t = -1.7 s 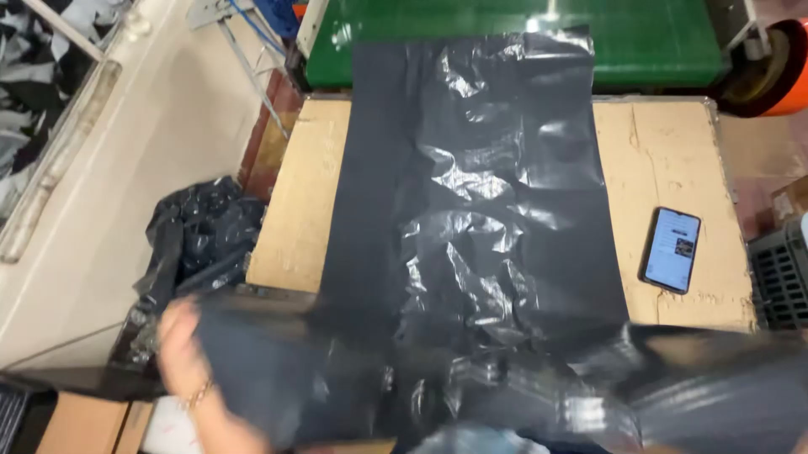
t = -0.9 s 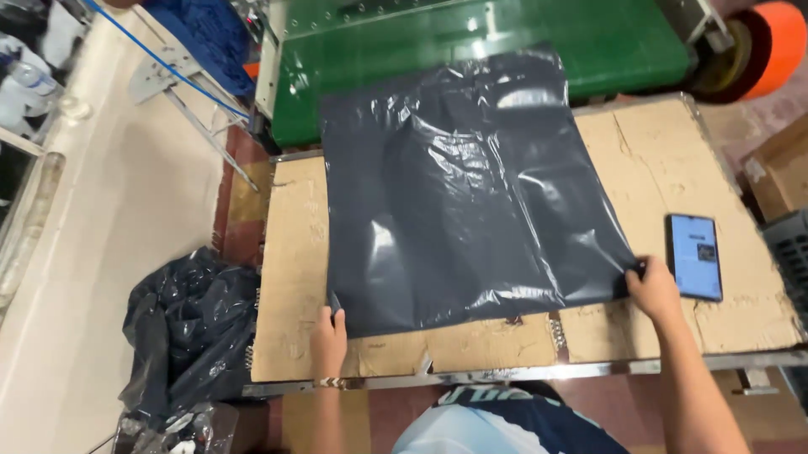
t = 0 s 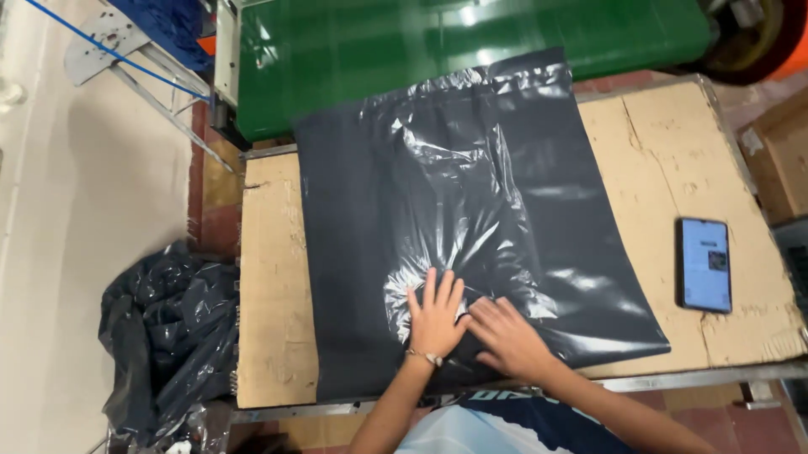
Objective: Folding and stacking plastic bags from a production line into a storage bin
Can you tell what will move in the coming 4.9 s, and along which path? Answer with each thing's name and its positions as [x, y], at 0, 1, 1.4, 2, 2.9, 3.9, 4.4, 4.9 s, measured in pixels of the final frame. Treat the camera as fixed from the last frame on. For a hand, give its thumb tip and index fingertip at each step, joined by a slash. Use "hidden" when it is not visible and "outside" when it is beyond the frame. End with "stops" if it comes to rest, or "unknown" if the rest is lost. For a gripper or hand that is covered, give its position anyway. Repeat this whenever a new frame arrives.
black plastic bag: [461, 233] [453, 223] [473, 258] [469, 263] [474, 255] [487, 301] [484, 290] [480, 294]
left hand: [469, 317]/[459, 282] [410, 172]/[416, 172] [344, 223]/[350, 214] [364, 201]/[337, 179] [299, 217]/[294, 212] [436, 368]/[417, 325] [433, 306]/[412, 274] [387, 325]/[350, 292]
right hand: [487, 349]/[476, 309] [549, 105]/[571, 83] [598, 161]/[593, 165] [543, 168]/[530, 150] [614, 146]/[611, 142] [519, 341]/[520, 307] [506, 283]/[525, 245] [556, 262]/[585, 230]

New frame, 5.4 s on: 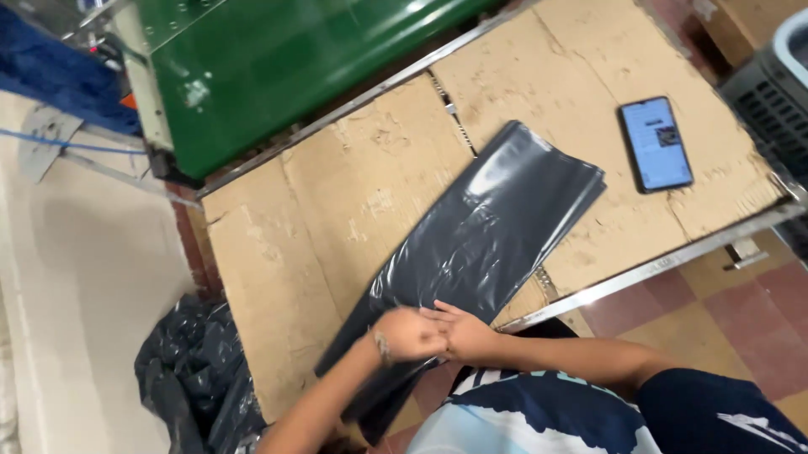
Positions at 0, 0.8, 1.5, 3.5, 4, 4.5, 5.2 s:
black plastic bag: [461, 265] [488, 235] [494, 238] outside outside outside outside
left hand: [446, 342]/[428, 338] [422, 248]/[416, 252] [470, 189]/[459, 183] outside outside outside [698, 248]/[682, 244]
right hand: [428, 360]/[418, 332] [586, 273]/[567, 284] [677, 133]/[672, 115] unknown

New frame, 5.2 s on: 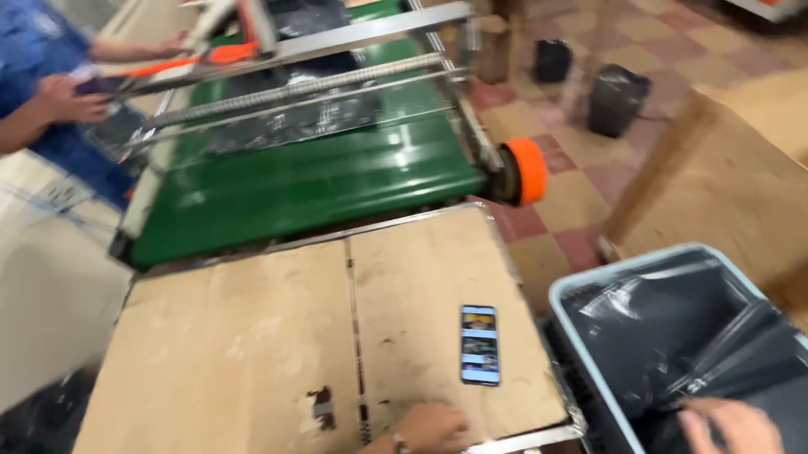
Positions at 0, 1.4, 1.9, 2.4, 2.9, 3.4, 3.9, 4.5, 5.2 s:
black plastic bag: [297, 101] [297, 101] [297, 101] [297, 101] [315, 222] [284, 324] [284, 319] [329, 275] [313, 291]
left hand: [468, 444]/[462, 437] [290, 406]/[290, 391] [282, 335]/[280, 335] [262, 263]/[281, 270] [238, 286]/[248, 284] outside [39, 273]/[36, 279] [169, 396]/[161, 409] [161, 432]/[162, 437]
right hand: [678, 413]/[679, 403] [317, 412]/[324, 377] [327, 409]/[340, 364] [333, 413]/[338, 362] [347, 386]/[351, 366] [404, 347]/[419, 310] [442, 360]/[424, 354] [421, 329]/[450, 311] [428, 353]/[442, 338]

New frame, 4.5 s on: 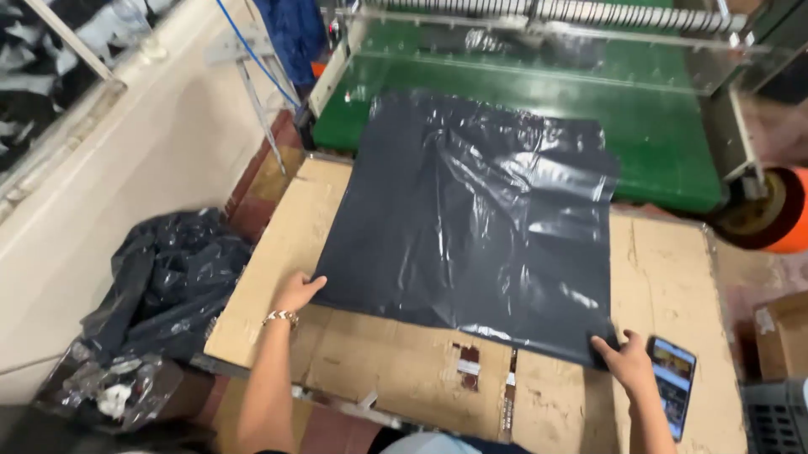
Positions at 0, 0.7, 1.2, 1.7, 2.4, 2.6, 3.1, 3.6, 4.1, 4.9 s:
black plastic bag: [473, 224] [465, 228] [463, 249] [455, 258] [468, 250] [467, 242] [458, 245] [452, 236] [460, 264] [434, 267]
left hand: [327, 280]/[312, 286] [308, 307]/[305, 310] [293, 333]/[280, 340] [288, 340]/[289, 346] [377, 370]/[356, 337] [417, 373]/[413, 329] [408, 252]/[402, 221] [433, 223]/[432, 202] [372, 163]/[401, 181] [407, 205]/[393, 181]
right hand: [592, 334]/[625, 329] [591, 362]/[613, 355] [606, 404]/[620, 393] [590, 405]/[602, 411] [507, 406]/[513, 386] [470, 397]/[468, 357] [477, 273]/[494, 247] [564, 187]/[592, 188] [588, 198]/[593, 197] [531, 235]/[519, 220]

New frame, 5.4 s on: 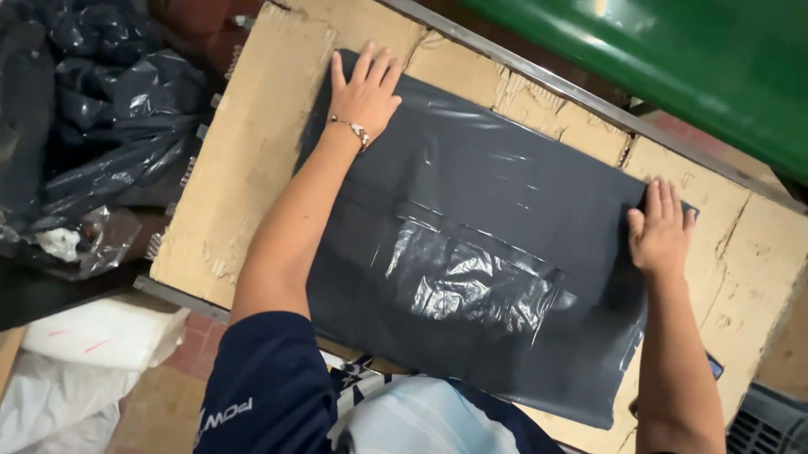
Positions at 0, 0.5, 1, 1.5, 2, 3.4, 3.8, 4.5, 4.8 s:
black plastic bag: [486, 246] [481, 262] [470, 314] [480, 320] [483, 310] [475, 337] [537, 324] [533, 339] [536, 331]
left hand: [398, 98]/[399, 63] [347, 88]/[342, 89] [288, 321]/[297, 329] [458, 341]/[463, 309] [433, 284]/[424, 247] [448, 295]/[441, 298] [457, 261]/[455, 248] [529, 273]/[518, 257] [538, 261]/[530, 246]
right hand: [633, 210]/[653, 181] [717, 247]/[722, 247] [594, 399]/[596, 402] [440, 367]/[467, 318] [477, 314]/[520, 282] [387, 372]/[389, 361] [539, 392]/[510, 362] [562, 407]/[558, 388] [579, 387]/[584, 381]

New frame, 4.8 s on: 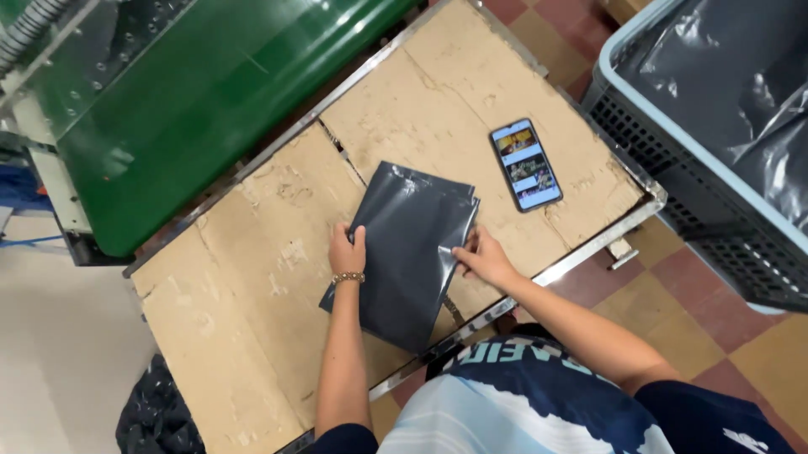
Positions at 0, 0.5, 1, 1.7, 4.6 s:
black plastic bag: [404, 256] [402, 266] [499, 242] outside outside
left hand: [361, 226]/[350, 225] [368, 252]/[362, 244] [414, 245]/[399, 223] outside outside
right hand: [452, 251]/[463, 241] [454, 260]/[463, 244] [608, 269]/[628, 260] outside unknown

